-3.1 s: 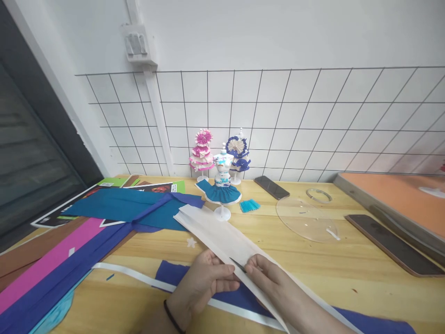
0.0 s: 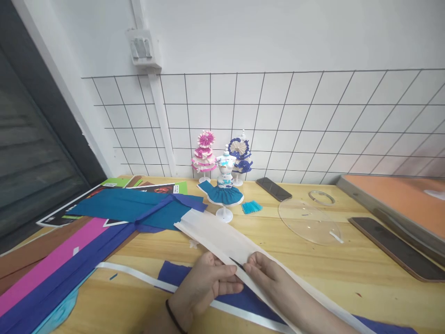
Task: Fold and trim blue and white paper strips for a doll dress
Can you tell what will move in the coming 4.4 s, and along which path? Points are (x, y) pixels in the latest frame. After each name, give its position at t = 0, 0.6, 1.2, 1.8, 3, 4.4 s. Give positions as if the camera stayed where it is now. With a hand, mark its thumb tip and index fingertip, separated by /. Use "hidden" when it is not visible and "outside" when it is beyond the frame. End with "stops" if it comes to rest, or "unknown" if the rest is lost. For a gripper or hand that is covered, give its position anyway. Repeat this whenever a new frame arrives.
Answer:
left hand: (240, 266)/(238, 256) (235, 264)/(233, 251) (237, 268)/(232, 252) (235, 262)/(234, 254) (238, 265)/(237, 256) (234, 262)/(231, 250)

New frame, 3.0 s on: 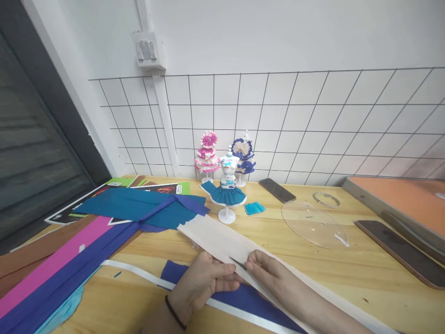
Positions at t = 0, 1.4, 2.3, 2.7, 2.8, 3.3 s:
left hand: (240, 266)/(239, 257) (236, 263)/(233, 251) (233, 257)/(231, 248) (237, 262)/(235, 249) stops

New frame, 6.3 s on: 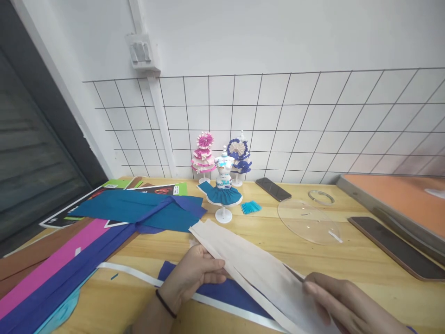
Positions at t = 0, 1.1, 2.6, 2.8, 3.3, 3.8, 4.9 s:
wide white crepe paper sheet: (264, 274) (255, 255) (254, 250) (254, 249) (260, 253) (263, 256) (273, 266)
narrow white crepe paper strip: (256, 295) (255, 300) (251, 296) (251, 296) (252, 294) (250, 292) (247, 292)
yellow and black thread snips: (298, 276) (244, 274) (234, 266) (233, 265) (235, 265) (234, 264) (228, 259)
right hand: (301, 282)/(322, 317) (240, 260)/(246, 280) (237, 261)/(243, 274) (236, 261)/(243, 273) (237, 261)/(245, 272) (238, 259)/(243, 270) (229, 253)/(236, 265)

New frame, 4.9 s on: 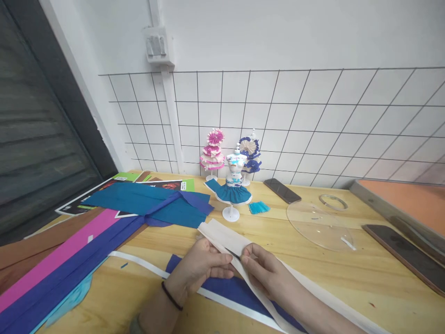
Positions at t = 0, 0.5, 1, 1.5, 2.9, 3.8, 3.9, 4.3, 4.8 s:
wide white crepe paper sheet: (285, 268) (294, 273) (294, 273) (294, 273) (295, 272) (297, 272) (296, 273) (296, 275) (293, 273)
yellow and black thread snips: (238, 257) (240, 256) (240, 255) (239, 254) (237, 249) (239, 249) (238, 249) (235, 244) (229, 240)
left hand: (238, 256)/(237, 246) (229, 246)/(230, 247) (231, 248)/(234, 250) (230, 248)/(234, 248) (226, 239)/(228, 248) (224, 236)/(224, 241) (222, 234)/(223, 240) (220, 231)/(223, 233) (222, 232)/(225, 234)
right hand: (240, 251)/(245, 264) (244, 252)/(248, 264) (242, 249)/(248, 261) (242, 249)/(247, 262) (240, 243)/(245, 255) (242, 245)/(247, 257) (241, 243)/(247, 256) (235, 238)/(242, 251) (230, 234)/(237, 247)

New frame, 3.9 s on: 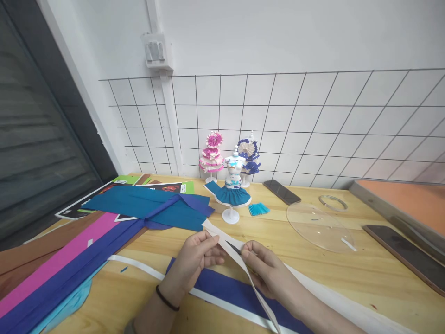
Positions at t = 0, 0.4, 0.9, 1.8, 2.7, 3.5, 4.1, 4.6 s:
wide white crepe paper sheet: (296, 275) (295, 277) (292, 275) (290, 272) (286, 271) (284, 267) (285, 268) (290, 276)
narrow white crepe paper strip: (257, 293) (255, 295) (253, 292) (250, 289) (244, 289) (246, 285) (246, 282) (246, 281)
yellow and black thread snips: (238, 251) (234, 246) (228, 242) (228, 244) (222, 239) (220, 238) (218, 237) (216, 234)
left hand: (222, 236)/(222, 243) (219, 233)/(222, 235) (221, 234)/(224, 237) (214, 228)/(217, 233) (211, 229)/(212, 231) (213, 231)/(216, 230) (215, 232)/(215, 236) (212, 232)/(214, 237)
right hand: (240, 246)/(247, 259) (234, 240)/(241, 254) (229, 236)/(236, 250) (229, 239)/(235, 253) (223, 236)/(231, 250) (222, 235)/(230, 246) (220, 231)/(227, 243) (218, 229)/(227, 242)

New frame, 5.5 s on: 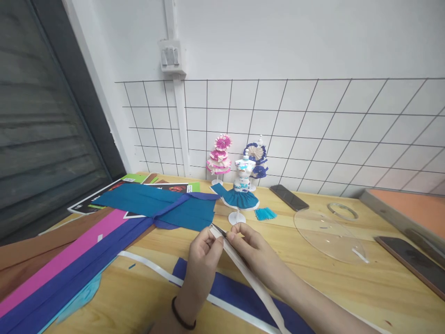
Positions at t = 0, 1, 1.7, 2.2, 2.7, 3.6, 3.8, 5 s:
wide white crepe paper sheet: hidden hidden (303, 291) (303, 291) (303, 291) (310, 296) (319, 248) (266, 239)
narrow white crepe paper strip: (256, 284) (241, 295) (243, 291) (242, 291) (243, 291) (244, 288) (242, 286) (238, 287)
yellow and black thread snips: (224, 235) (225, 237) (223, 240) (223, 240) (262, 256) (330, 282) (323, 237) (297, 259)
left hand: (224, 235)/(225, 244) (215, 227)/(217, 241) (210, 229)/(207, 248) (210, 229)/(206, 248) (210, 230)/(209, 248) (205, 225)/(202, 227) (209, 226)/(206, 229) (195, 222)/(199, 221)

